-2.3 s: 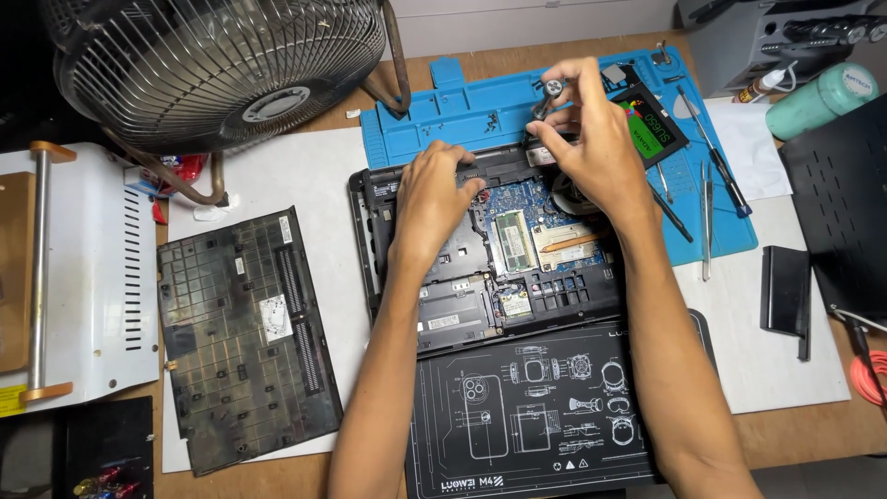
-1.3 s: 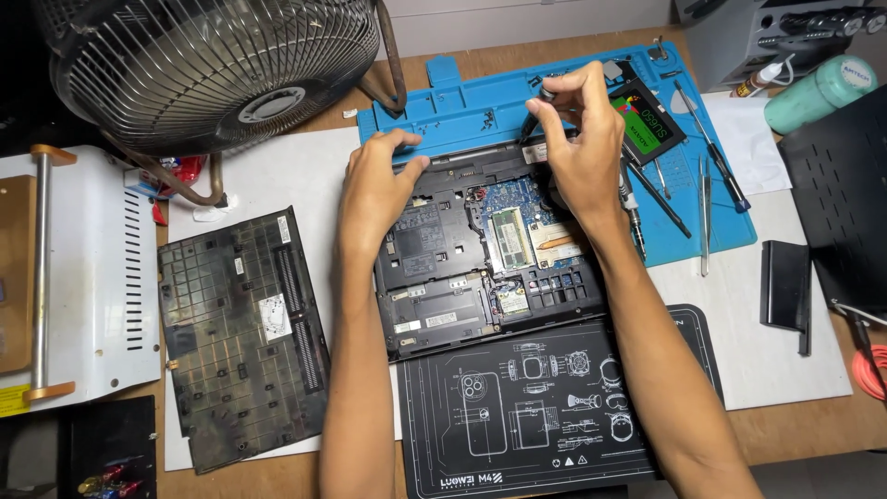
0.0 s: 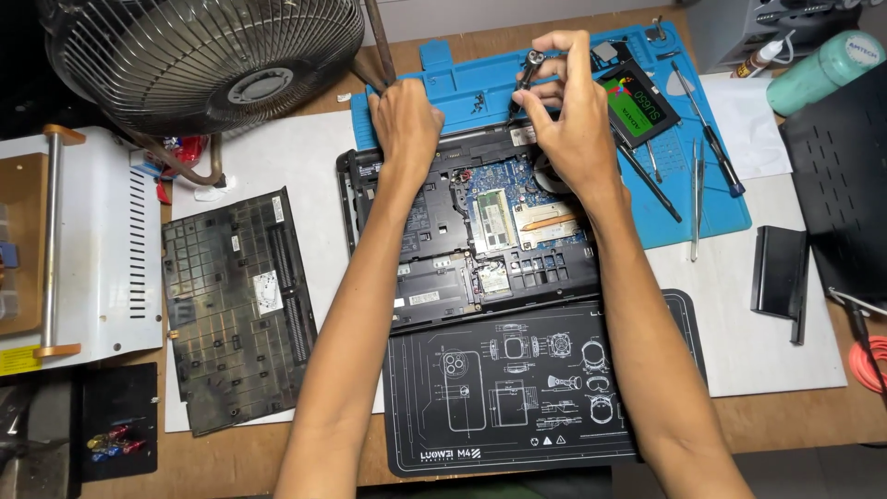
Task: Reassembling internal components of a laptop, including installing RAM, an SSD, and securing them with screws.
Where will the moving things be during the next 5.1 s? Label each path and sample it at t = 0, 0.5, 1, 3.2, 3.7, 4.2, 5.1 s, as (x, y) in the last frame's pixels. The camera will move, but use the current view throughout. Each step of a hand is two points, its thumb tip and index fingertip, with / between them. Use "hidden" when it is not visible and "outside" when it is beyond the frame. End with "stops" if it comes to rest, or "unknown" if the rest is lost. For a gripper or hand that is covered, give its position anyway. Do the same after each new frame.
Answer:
black precision screwdriver with silver cap: (527, 79) (518, 84) (512, 74) (331, 224) (334, 235) (335, 238) (334, 217)
left hand: (418, 114)/(423, 118) (425, 138)/(422, 136) (423, 123)/(409, 110) unknown
right hand: (516, 93)/(538, 50) (506, 102)/(516, 88) (507, 84)/(512, 66) (340, 226)/(336, 197) (340, 228)/(336, 216) (334, 231)/(334, 222) (328, 224)/(329, 212)

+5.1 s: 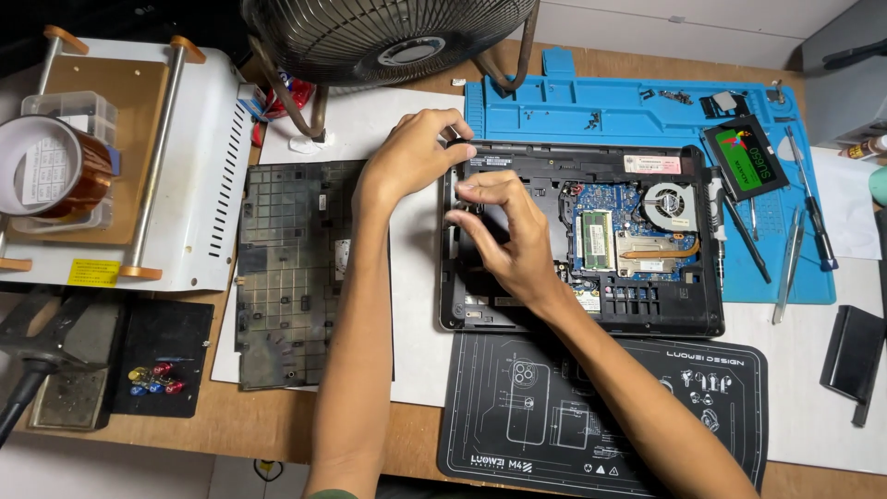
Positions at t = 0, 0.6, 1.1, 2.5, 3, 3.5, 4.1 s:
black precision screwdriver with silver cap: (464, 202) (453, 207) (449, 209) (517, 148) (594, 93) (588, 98) (586, 115)
left hand: (466, 149)/(470, 138) (470, 147)/(472, 139) (469, 149)/(471, 140) (463, 150)/(472, 139) (472, 152)/(473, 143) (511, 151)/(499, 138) (528, 154)/(514, 158)
right hand: (454, 209)/(463, 197) (457, 206)/(457, 191) (454, 213)/(456, 204) (498, 166)/(513, 144) (568, 104)/(589, 91) (576, 111)/(591, 89) (572, 124)/(587, 108)

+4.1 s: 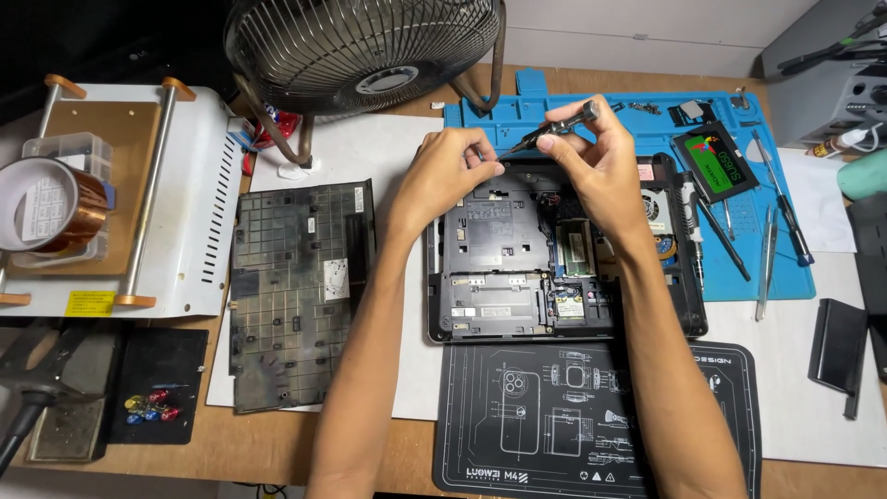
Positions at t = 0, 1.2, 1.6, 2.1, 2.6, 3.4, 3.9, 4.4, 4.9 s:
black precision screwdriver with silver cap: (552, 129) (560, 121) (559, 121) (552, 126) (527, 129) (431, 169) stops
left hand: (504, 168)/(490, 172) (502, 152)/(501, 158) (496, 156)/(494, 155) (502, 161)/(494, 161) (488, 159)/(478, 146) (442, 120)/(438, 127) (446, 121)/(445, 125) (445, 120)/(443, 128) (437, 116)/(440, 123)
right hand: (539, 138)/(552, 122) (552, 129)/(563, 110) (551, 130)/(564, 110) (540, 136)/(552, 118) (517, 137)/(545, 102) (429, 190)/(445, 154) (428, 176)/(438, 163) (429, 172)/(438, 160) (417, 189)/(437, 158)

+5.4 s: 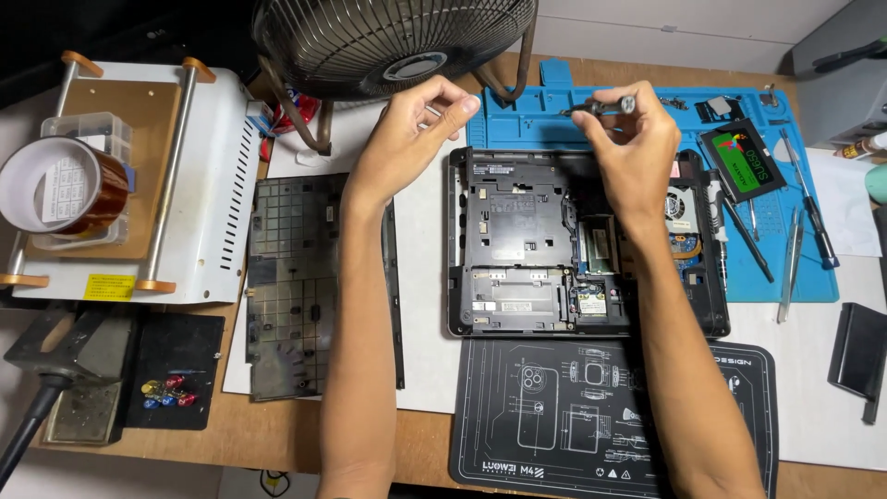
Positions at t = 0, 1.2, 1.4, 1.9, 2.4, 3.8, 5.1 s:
black precision screwdriver with silver cap: (599, 108) (572, 124) (566, 132) (568, 132) (570, 125) (544, 126) (674, 191)
left hand: (476, 101)/(472, 119) (508, 143)/(508, 115) (506, 145)/(512, 130) (500, 139)/(506, 128) (506, 139)/(508, 132) (510, 103)/(508, 99) (576, 176)/(575, 172)
right hand: (574, 113)/(593, 101) (560, 129)/(575, 112) (552, 137)/(566, 117) (555, 140)/(566, 119) (558, 131)/(566, 110) (535, 138)/(558, 97) (664, 201)/(686, 177)

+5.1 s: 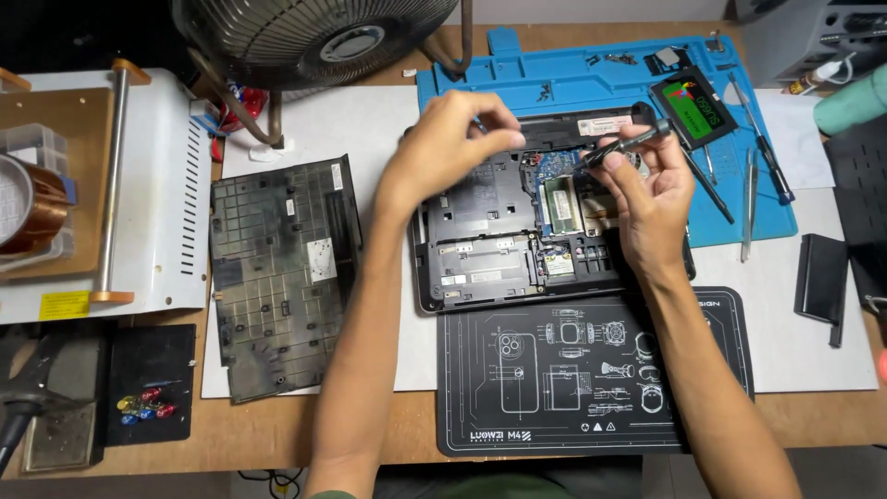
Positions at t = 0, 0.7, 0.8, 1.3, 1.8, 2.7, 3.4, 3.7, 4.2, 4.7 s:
black precision screwdriver with silver cap: (621, 143) (782, 134) (810, 131) (730, 157) (708, 158) (687, 184) (524, 258) (523, 254) (540, 250) (552, 246)
black and green ADATA SSD: (693, 107) (693, 107) (693, 107) (693, 107) (685, 116) (618, 148) (493, 279) stops
left hand: (522, 138)/(522, 134) (494, 102)/(504, 113) (478, 102)/(495, 111) (635, 84)/(615, 94) (655, 93)/(650, 85) (576, 149)/(560, 110) (452, 287)/(447, 273) (451, 274)/(450, 277) stops
right hand: (612, 154)/(631, 127) (760, 133)/(779, 124) (789, 132)/(800, 124) (727, 155)/(723, 153) (708, 162)/(718, 145) (621, 204)/(679, 141) (514, 317)/(511, 243) (515, 312)/(512, 239) (525, 308)/(529, 243) (534, 277)/(541, 238)

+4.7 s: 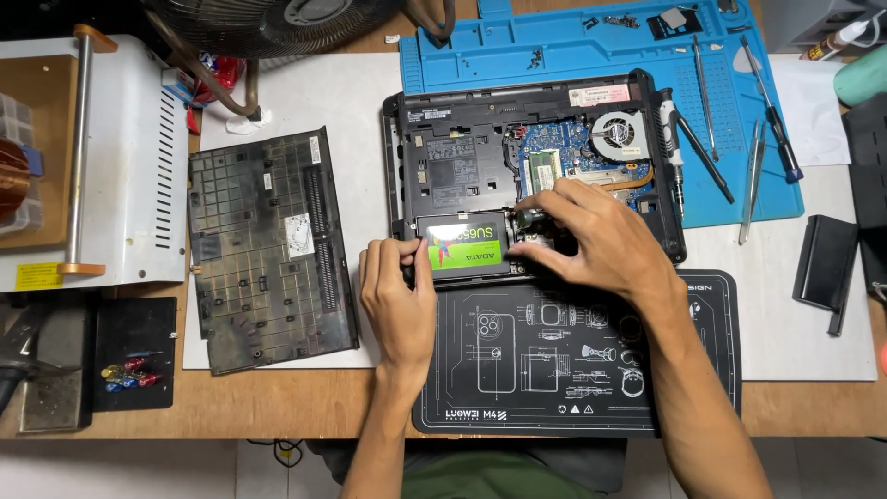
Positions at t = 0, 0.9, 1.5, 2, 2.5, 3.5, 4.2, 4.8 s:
black precision screwdriver with silver cap: (529, 219) (510, 227) (504, 217) (497, 228) (510, 229) (540, 236) (494, 175) (403, 218)
left hand: (422, 243)/(421, 255) (421, 241)/(421, 252) (420, 243)/(414, 250) (424, 249)/(419, 260) (419, 249)/(422, 261) (426, 252)/(429, 256) (419, 257)/(402, 237) (419, 266)/(395, 240)
right hand: (510, 251)/(520, 211) (493, 287)/(498, 210) (487, 286)/(488, 206) (487, 289)/(490, 221) (495, 281)/(501, 215) (527, 238)/(528, 220) (491, 187)/(480, 183) (398, 185)/(424, 229)

